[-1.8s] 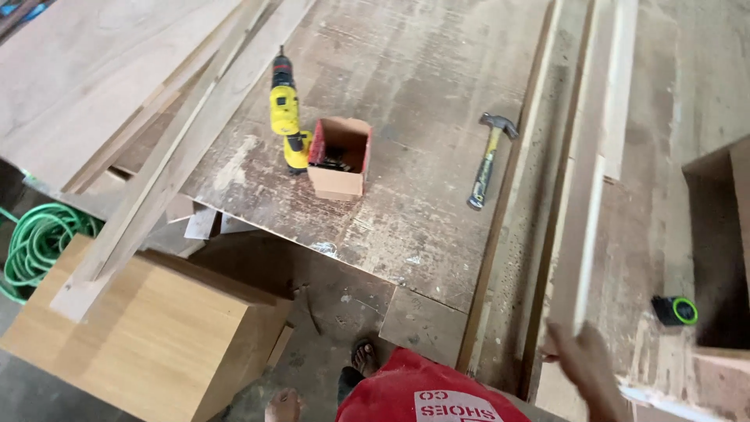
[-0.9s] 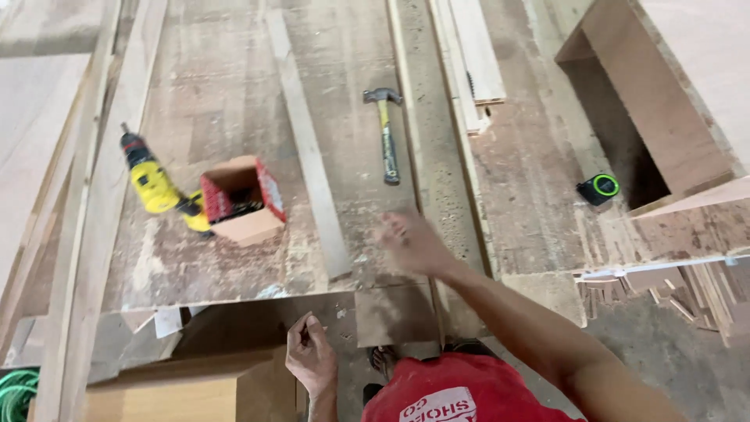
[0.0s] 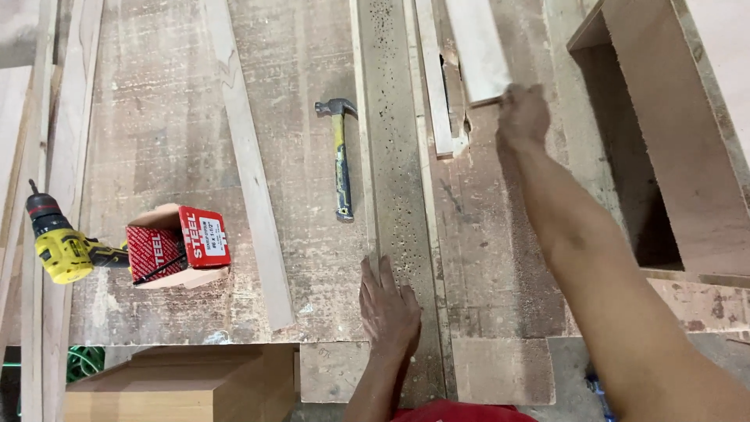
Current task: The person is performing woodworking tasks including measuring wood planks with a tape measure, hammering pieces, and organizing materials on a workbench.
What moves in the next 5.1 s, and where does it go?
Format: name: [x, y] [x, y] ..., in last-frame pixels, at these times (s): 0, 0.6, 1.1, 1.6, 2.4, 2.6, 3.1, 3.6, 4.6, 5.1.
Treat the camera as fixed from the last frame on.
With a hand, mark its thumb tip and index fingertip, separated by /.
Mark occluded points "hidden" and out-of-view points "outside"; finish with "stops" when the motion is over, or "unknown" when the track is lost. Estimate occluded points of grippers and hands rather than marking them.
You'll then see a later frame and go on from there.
claw hammer with yellow and black handle: [340, 152] [340, 152] [340, 152] [340, 152] [339, 145] [351, 166] [482, 281] [530, 320] [535, 310] [552, 335]
red cardboard screw box: [178, 246] [178, 246] [178, 246] [178, 246] [178, 246] [178, 246] [171, 242] [140, 233] [144, 245] [144, 245]
narrow wood strip: [432, 64] [430, 51] [417, 99] [340, 137] [212, 169] [228, 196] stops
wide plywood plank: [477, 41] [481, 18] stops
left hand: [403, 285]/[383, 257] [406, 288]/[384, 261] [376, 237]/[372, 224] [369, 254]/[348, 226] [289, 290]/[253, 283] [261, 283]/[236, 289] [212, 254]/[147, 290] [182, 244]/[115, 283] [435, 402]/[436, 369] [437, 400]/[442, 371]
right hand: [509, 91]/[504, 96] [432, 156]/[455, 155] [436, 215]/[431, 231] [381, 311]/[401, 329] [325, 181]/[341, 180] [339, 259]/[347, 256] [447, 325]/[462, 345] [492, 356]/[500, 375] [538, 357]/[545, 346] [546, 402]/[549, 393]

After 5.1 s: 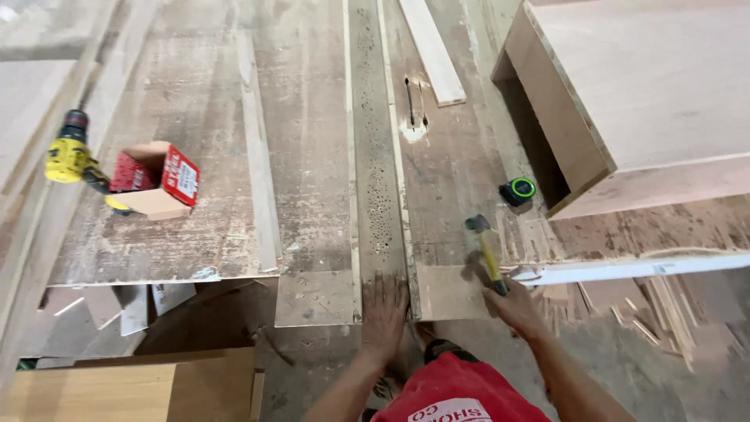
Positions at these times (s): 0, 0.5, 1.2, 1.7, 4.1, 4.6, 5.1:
claw hammer with yellow and black handle: [489, 254] [499, 177] [334, 250] [322, 254] [330, 123] [354, 134] [471, 205]
T-shaped wooden saw fence: [375, 152] [318, 144] [279, 236] [278, 230] hidden hidden hidden
left hand: [400, 317]/[404, 283] [349, 308]/[321, 283] outside outside unknown
right hand: [484, 290]/[488, 291] [497, 223]/[506, 225] [359, 263]/[368, 279] [350, 265]/[359, 281] [334, 128]/[337, 147] [365, 147]/[372, 155] [495, 198]/[508, 183]

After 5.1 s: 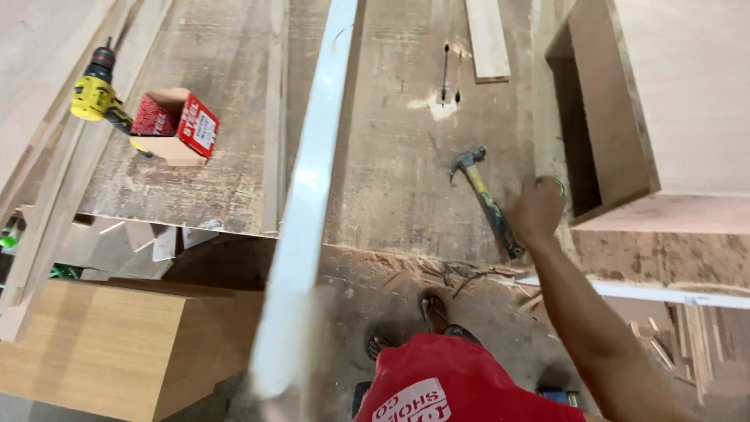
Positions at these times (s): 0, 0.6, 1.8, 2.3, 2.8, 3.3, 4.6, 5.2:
black and green tape measure: [553, 188] [529, 203] [459, 216] [459, 216] [459, 216] [459, 216] [450, 219] [414, 258]
narrow wood strip: hidden hidden [263, 163] [183, 285] [201, 319] [271, 317] hidden hidden
narrow wood strip: [275, 105] [275, 105] [267, 160] [163, 300] outside outside [288, 124] [283, 131]
right hand: [507, 193]/[525, 179] [507, 202]/[528, 189] [339, 238]/[343, 224] [228, 384]/[213, 345] [329, 386]/[328, 348] [319, 358]/[328, 324] [432, 237]/[453, 198] [410, 238]/[399, 255]

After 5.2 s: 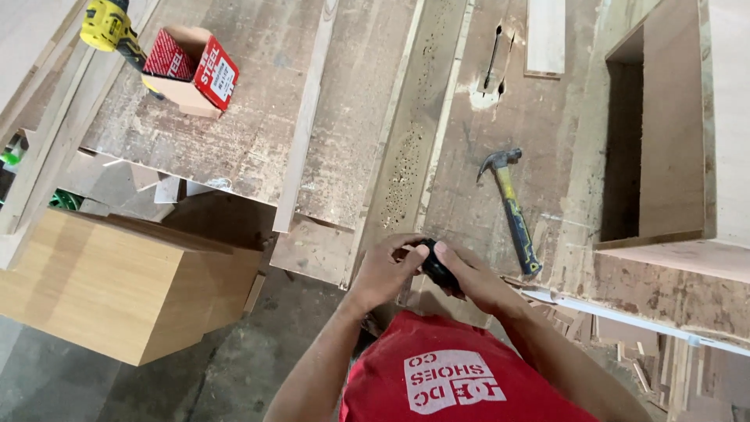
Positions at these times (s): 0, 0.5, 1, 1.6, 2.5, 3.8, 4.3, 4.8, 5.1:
claw hammer with yellow and black handle: [511, 205] [511, 205] [511, 205] [511, 205] [511, 205] [511, 205] [511, 205] [508, 201] [494, 185]
black and green tape measure: [435, 263] [451, 264] [589, 147] [579, 90] [584, 90] [584, 93] [576, 117] [567, 163] [567, 163]
T-shaped wooden saw fence: [416, 129] [416, 129] [410, 132] [406, 132] [407, 144] [408, 147] [411, 145] [416, 151] [417, 136]
left hand: [423, 246]/[421, 235] [391, 248]/[396, 249] [425, 240]/[416, 212] [418, 234]/[416, 206] [423, 232]/[422, 207] [424, 232]/[424, 206] [425, 233]/[421, 206] [423, 244]/[409, 216] [421, 242]/[410, 215]
right hand: [439, 246]/[422, 259] [437, 293]/[434, 252] [572, 156]/[586, 135] [574, 102]/[579, 80] [571, 95]/[580, 77] [572, 99]/[579, 83] [565, 119]/[582, 99] [493, 221]/[517, 217] [495, 211]/[498, 209]

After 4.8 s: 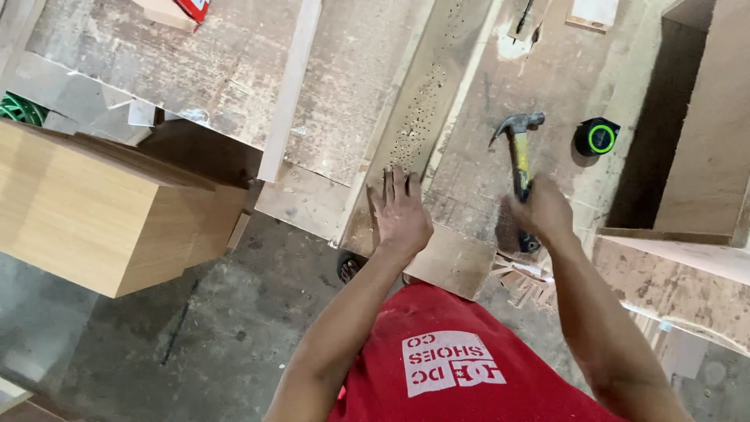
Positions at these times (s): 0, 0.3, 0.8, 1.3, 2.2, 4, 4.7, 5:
claw hammer with yellow and black handle: [521, 173] [512, 155] [441, 152] [439, 141] outside hidden outside outside
T-shaped wooden saw fence: [424, 100] [429, 70] stops
wide plywood plank: [594, 13] [594, 13] [594, 13] [594, 13] [594, 13] [594, 13] outside outside
left hand: [423, 213]/[412, 180] [422, 211]/[413, 179] [422, 211]/[413, 181] [423, 209]/[414, 179] [424, 205]/[415, 171] [469, 107]/[467, 53] [471, 110]/[466, 68] [476, 115]/[462, 79]
right hand: [503, 196]/[529, 194] [510, 188]/[513, 185] [461, 190]/[454, 156] [466, 173]/[459, 147] [506, 34]/[509, 7] unknown

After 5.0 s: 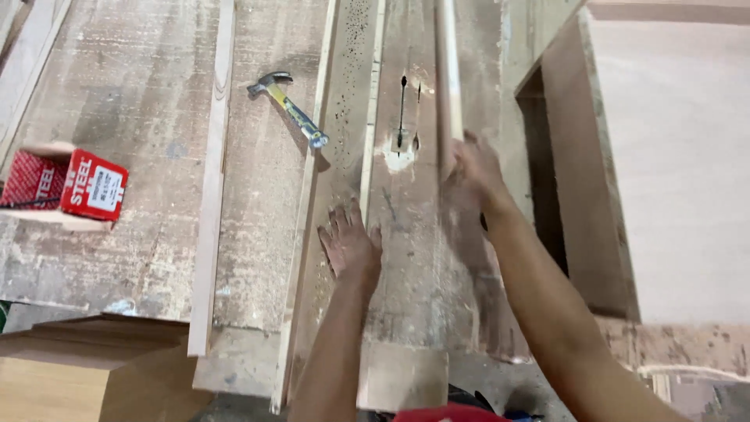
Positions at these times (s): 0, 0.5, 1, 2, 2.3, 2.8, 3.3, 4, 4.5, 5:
wide plywood plank: [448, 70] [429, 263] [378, 382] [370, 363] [367, 345] [369, 322] [371, 294] [378, 269] [373, 272] [374, 256]
left hand: [378, 232]/[355, 205] outside/[398, 385] outside outside outside outside outside [371, 416]/[319, 415] outside outside
right hand: [447, 148]/[464, 135] outside [485, 394]/[463, 383] [481, 420]/[469, 392] [397, 394]/[407, 348] [394, 360]/[409, 318] [395, 323]/[410, 284] [396, 363]/[408, 321] [393, 358]/[406, 318] [396, 333]/[405, 298]

